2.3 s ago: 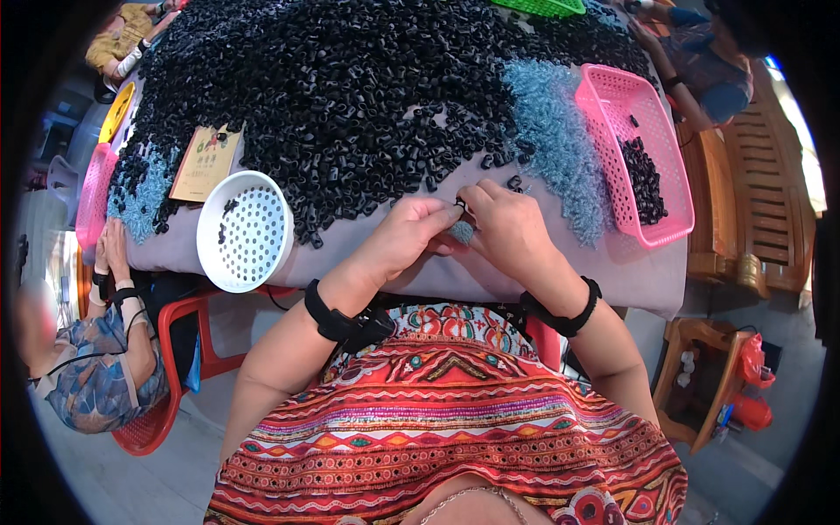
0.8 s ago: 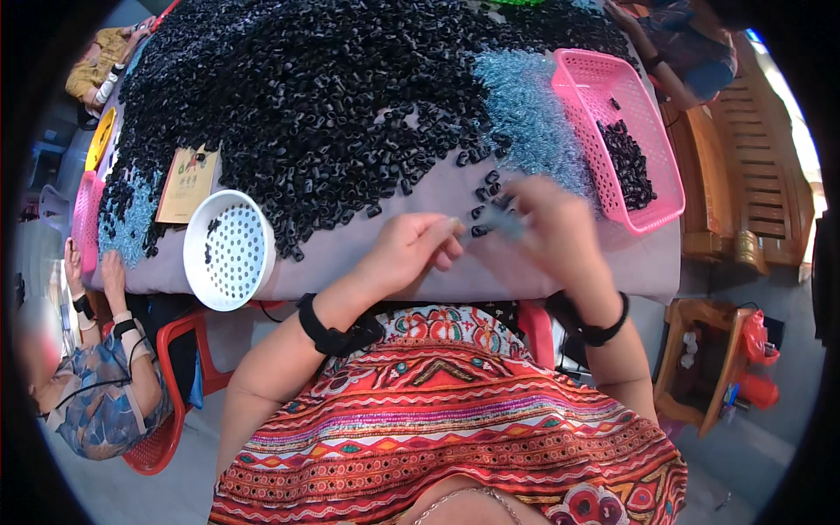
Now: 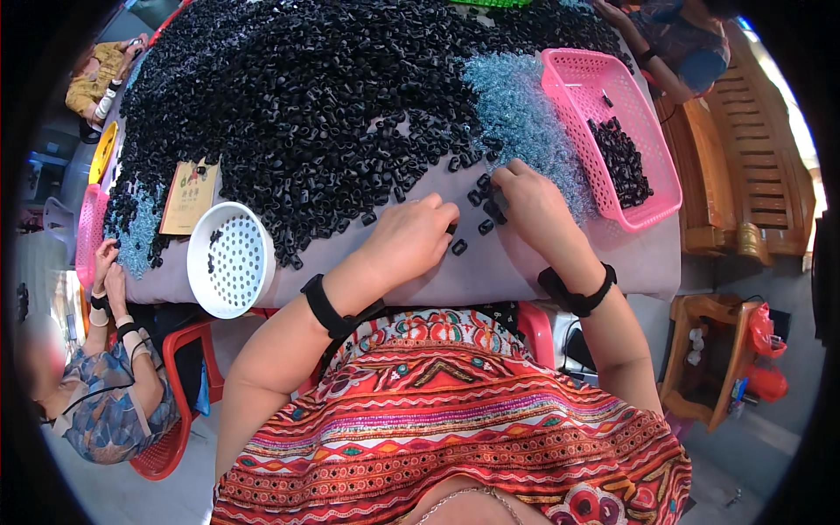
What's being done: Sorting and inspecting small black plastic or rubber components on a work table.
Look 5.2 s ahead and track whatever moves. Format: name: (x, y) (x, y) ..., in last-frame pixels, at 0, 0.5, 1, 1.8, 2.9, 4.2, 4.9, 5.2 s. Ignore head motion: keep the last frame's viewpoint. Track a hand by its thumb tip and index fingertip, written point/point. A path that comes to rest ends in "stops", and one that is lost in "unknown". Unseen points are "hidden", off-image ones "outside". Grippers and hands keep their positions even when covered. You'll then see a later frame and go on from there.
small black plastic shell: (451, 228) (433, 218) (440, 224) (426, 213) (415, 244) (411, 219) (413, 214) (411, 211)
left hand: (447, 236)/(448, 224) (437, 231)/(439, 222) (440, 235)/(441, 227) (420, 214)/(427, 204) (417, 251)/(429, 242) (405, 226)/(417, 206) stops
right hand: (513, 198)/(500, 182) (515, 179)/(504, 159) (461, 226)/(446, 203) (454, 233)/(436, 202) (424, 236)/(415, 220) (457, 206)/(439, 189) (434, 210)/(428, 191) (439, 218)/(426, 196)

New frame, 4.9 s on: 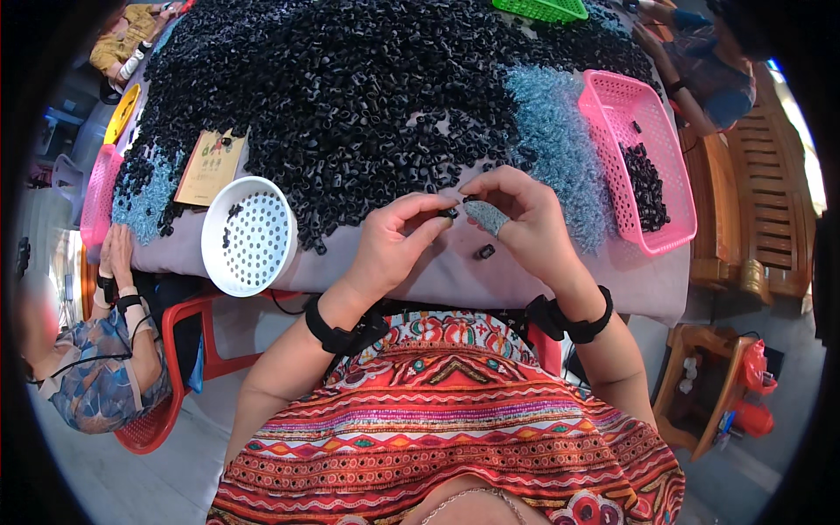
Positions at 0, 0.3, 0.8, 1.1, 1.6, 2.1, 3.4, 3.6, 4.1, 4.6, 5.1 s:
small black plastic shell: (448, 213) (446, 209) (449, 213) (452, 206) (457, 203) (467, 222) hidden hidden hidden hidden hidden
small black plastic shell: hidden hidden hidden hidden hidden hidden (432, 192) (424, 197) (441, 211) (457, 232) (452, 258)
left hand: (441, 220)/(449, 198) (442, 217)/(451, 201) (447, 221)/(453, 208) (447, 213)/(455, 206) (451, 206)/(463, 207) (467, 227)/(473, 240) (431, 199)/(434, 185) (424, 205)/(419, 196) (443, 218)/(446, 209) (460, 242)/(467, 232) (464, 269)/(474, 262)
right hand: (472, 211)/(468, 192) (475, 219)/(465, 196) (467, 222)/(454, 198) (474, 229)/(454, 195) (458, 226)/(458, 197) (464, 249)/(476, 224) (572, 205)/(577, 192) (552, 200)/(545, 186) (543, 206)/(540, 188) (478, 239)/(474, 227) (464, 264)/(465, 242)

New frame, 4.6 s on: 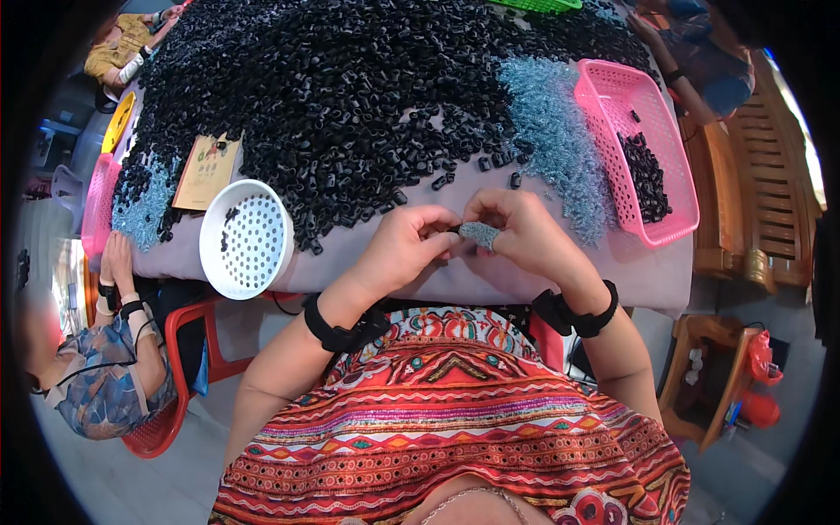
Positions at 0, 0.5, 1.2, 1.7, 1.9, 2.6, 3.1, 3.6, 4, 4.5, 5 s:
small black plastic shell: (454, 228) (449, 255) (438, 218) (438, 212) (441, 209) (446, 209) (444, 210) (441, 206) (442, 206) (447, 213) (450, 217)
small black plastic cap: hidden hidden (443, 176) (449, 178) (450, 190) (452, 202) (451, 207) (457, 202) (460, 195) (463, 186) (460, 194)
left hand: (457, 239)/(464, 229) (462, 266)/(471, 258) (438, 227)/(444, 214) (435, 220)/(444, 208) (437, 215)/(444, 206) (444, 216)/(450, 209) (439, 218)/(447, 208) (435, 210)/(446, 203) (438, 213)/(447, 204) (445, 220)/(453, 211) (450, 224)/(456, 214)
right hand: (475, 235)/(471, 223) (461, 261)/(462, 239) (462, 184)/(449, 170) (470, 189)/(456, 177) (460, 199)/(450, 185) (455, 208)/(453, 198) (461, 215)/(458, 207) (464, 211)/(461, 201) (464, 194)/(462, 188) (469, 190)/(468, 181) (464, 202)/(462, 192)

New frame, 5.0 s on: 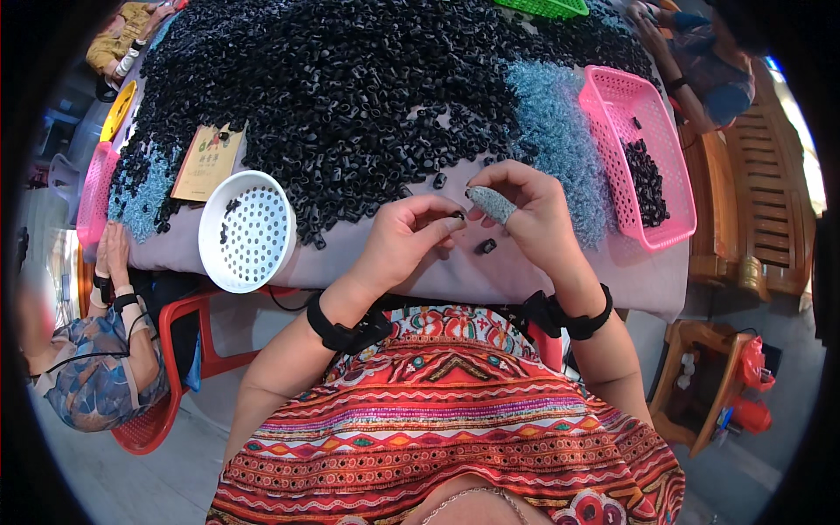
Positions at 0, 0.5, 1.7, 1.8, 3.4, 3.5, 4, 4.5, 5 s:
small black plastic shell: (457, 215) (460, 217) (448, 196) (448, 195) hidden hidden hidden hidden hidden
bunch of black plastic pieces: hidden hidden hidden hidden (505, 199) (502, 198) (483, 196) hidden hidden
left hand: (456, 223)/(462, 213) (455, 223)/(464, 212) (443, 197)/(451, 192) (442, 196)/(451, 190) (476, 225)/(478, 205) (477, 222)/(478, 201) (470, 205)/(473, 191) (420, 180)/(422, 154) (413, 206)/(421, 187)
right hand: (472, 201)/(470, 191) (471, 200)/(469, 188) (473, 220)/(454, 187) (473, 220)/(453, 185) (513, 217)/(512, 179) (510, 214)/(507, 178) (477, 206)/(480, 183) (496, 135)/(496, 116) (516, 195)/(512, 183)

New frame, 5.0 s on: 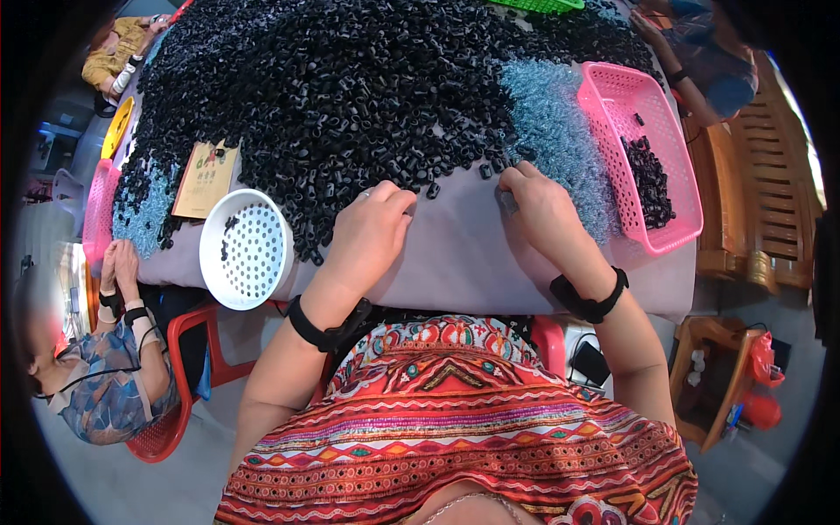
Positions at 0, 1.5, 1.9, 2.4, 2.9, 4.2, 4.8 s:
small black plastic shell: (408, 210) (426, 214) (426, 243) (423, 244) hidden (419, 231) (417, 224)
tiny translucent blue insert: hidden (444, 206) (430, 231) hidden hidden hidden hidden
left hand: (408, 217)/(414, 198) (424, 221)/(435, 204) (418, 236)/(421, 229) (421, 248)/(431, 241) (392, 238)/(398, 232) (418, 238)/(426, 231) (413, 228)/(424, 222)
right hand: (512, 200)/(508, 187) (456, 241)/(452, 209) (440, 245)/(434, 200) (440, 251)/(429, 216) (416, 269)/(393, 235) (428, 226)/(421, 218) (428, 246)/(420, 213)

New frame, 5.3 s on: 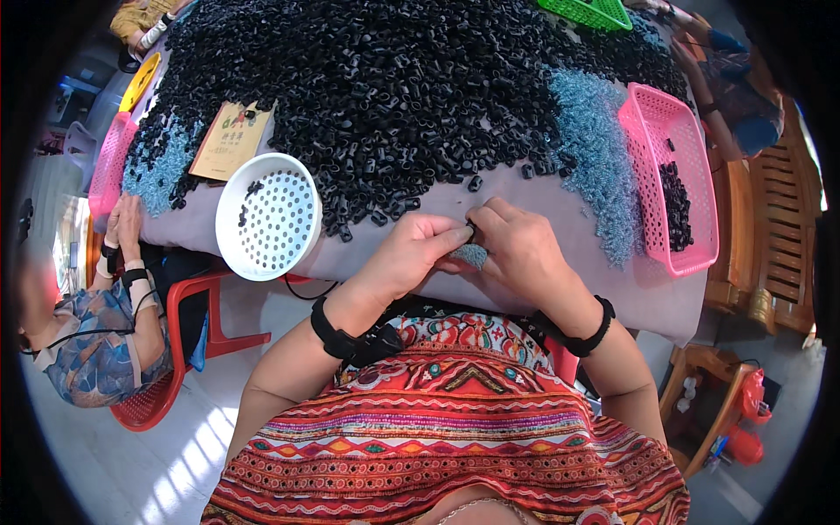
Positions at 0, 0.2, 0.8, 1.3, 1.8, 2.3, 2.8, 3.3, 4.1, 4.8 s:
small black plastic shell: hidden hidden hidden (425, 219) (407, 214) (441, 221) (453, 230) (473, 241) (468, 232) (455, 242)
left hand: (467, 230)/(480, 240) (470, 237)/(480, 251) (381, 221)/(385, 202) (418, 227)/(430, 208) (407, 218)/(411, 204) (442, 229)/(446, 203) (456, 238)/(462, 220) (472, 251)/(477, 239) (466, 243)/(473, 235) (454, 247)/(463, 239)
right hand: (474, 245)/(475, 220) (473, 266)/(480, 240) (660, 190)/(675, 171) (575, 205)/(570, 190) (575, 211)/(571, 192) (580, 227)/(576, 209) (576, 228)/(570, 207) (501, 258)/(500, 239) (480, 253)/(474, 230) (471, 252)/(469, 234)

